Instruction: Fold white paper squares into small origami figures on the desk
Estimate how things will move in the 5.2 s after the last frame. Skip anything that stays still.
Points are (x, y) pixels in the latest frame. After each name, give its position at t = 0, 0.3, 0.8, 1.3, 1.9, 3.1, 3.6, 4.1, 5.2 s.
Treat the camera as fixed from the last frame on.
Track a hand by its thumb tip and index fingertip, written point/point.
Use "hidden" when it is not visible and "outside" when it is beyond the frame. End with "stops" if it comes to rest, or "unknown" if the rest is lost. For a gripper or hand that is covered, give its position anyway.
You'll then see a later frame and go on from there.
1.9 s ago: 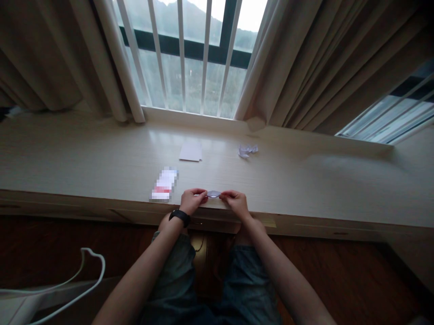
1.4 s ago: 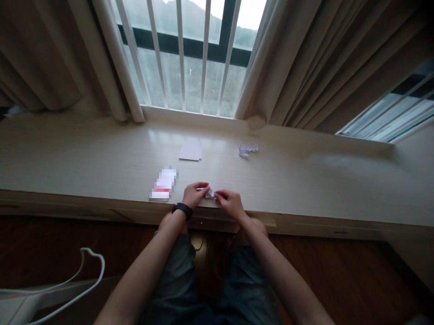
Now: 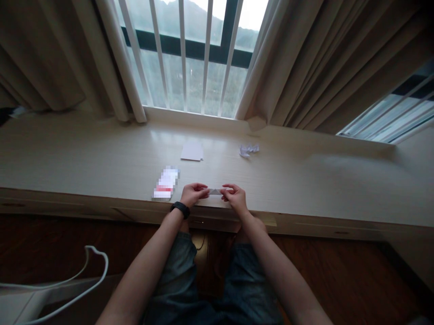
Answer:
left hand: (211, 191)/(208, 188) (210, 188)/(206, 186) (217, 191)/(212, 185) (216, 193)/(212, 187) (217, 196)/(213, 189) (218, 192)/(217, 189) (220, 192)/(218, 192) (218, 191)/(214, 192) (216, 188)/(214, 190)
right hand: (221, 189)/(222, 186) (221, 188)/(224, 186) (222, 189)/(225, 184) (217, 194)/(220, 185) (217, 198)/(220, 188) (221, 191)/(219, 190) (221, 191)/(221, 193) (217, 189)/(218, 191) (217, 191)/(216, 193)

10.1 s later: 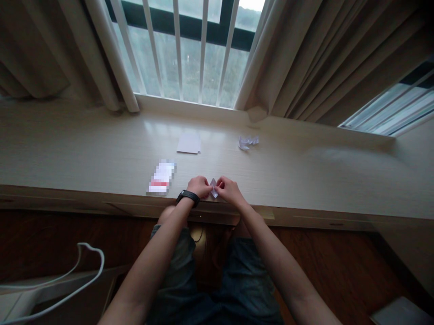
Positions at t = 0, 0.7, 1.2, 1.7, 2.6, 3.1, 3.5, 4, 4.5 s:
left hand: (213, 188)/(209, 190) (210, 185)/(207, 187) (210, 186)/(207, 186) (210, 184)/(209, 182) (209, 186)/(209, 182) (208, 187)/(209, 187) (210, 187)/(208, 187) (208, 183)/(206, 179) (201, 179)/(200, 175)
right hand: (216, 188)/(217, 188) (216, 184)/(216, 185) (216, 185)/(216, 187) (212, 184)/(212, 184) (218, 185)/(216, 184) (221, 196)/(217, 190) (221, 195)/(217, 192) (211, 188)/(212, 189) (208, 188)/(212, 190)

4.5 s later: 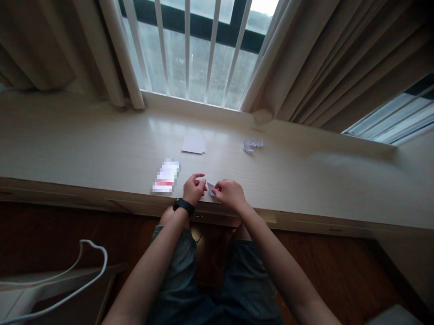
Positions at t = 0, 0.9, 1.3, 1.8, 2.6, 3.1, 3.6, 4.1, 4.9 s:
small white origami figure: (211, 189) (258, 149) (254, 147) (257, 153) (257, 148) stops
left hand: (206, 180)/(205, 176) (208, 181)/(204, 187) (207, 181)/(204, 187) (208, 181)/(204, 186) (207, 180)/(204, 187) (207, 181)/(204, 186) (210, 174)/(205, 177) (195, 154)/(195, 144) (201, 148)/(196, 149)
right hand: (213, 190)/(216, 191) (260, 151)/(260, 152) (257, 145)/(258, 148) (258, 158)/(258, 159) (255, 152)/(256, 150) (260, 159)/(264, 156) (257, 170)/(257, 172) stops

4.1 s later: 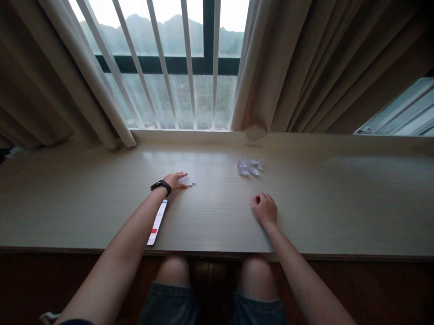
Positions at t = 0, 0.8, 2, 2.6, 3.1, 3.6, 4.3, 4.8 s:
white paper square: (184, 176) (186, 172) (210, 218) (214, 232) (210, 224) (213, 221) (212, 230) (217, 235)
left hand: (187, 187)/(187, 175) (191, 180)/(187, 182) (216, 240)/(221, 230) (206, 238)/(208, 230) (204, 243)/(206, 229) (207, 246)/(211, 235) (196, 236)/(197, 223) (203, 243)/(209, 234)
right hand: (256, 197)/(257, 200) (256, 198)/(256, 200) (254, 200)/(255, 201) (221, 253)/(221, 224) (234, 231)/(236, 217) (230, 214)/(234, 209) (233, 227)/(231, 224) (234, 235)/(232, 227)

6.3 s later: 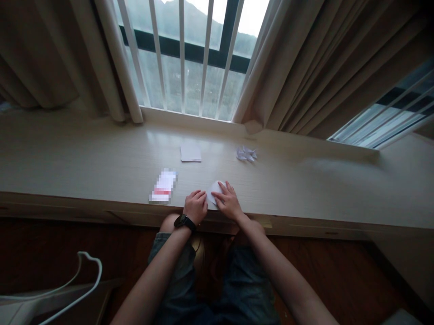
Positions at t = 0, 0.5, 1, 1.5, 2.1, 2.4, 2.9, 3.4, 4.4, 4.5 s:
left hand: (206, 201)/(210, 196) (209, 204)/(213, 200) (210, 204)/(214, 199) (209, 201)/(212, 197) (215, 187)/(212, 187) (218, 191)/(213, 189) (217, 193)/(214, 185) (218, 193)/(214, 185) (217, 189)/(216, 182) (217, 189)/(215, 182)
right hand: (217, 199)/(212, 194) (221, 195)/(219, 185) (219, 194)/(217, 187) (215, 187)/(222, 174) (219, 187)/(223, 177) (220, 183)/(221, 176) (220, 185)/(221, 178) stops

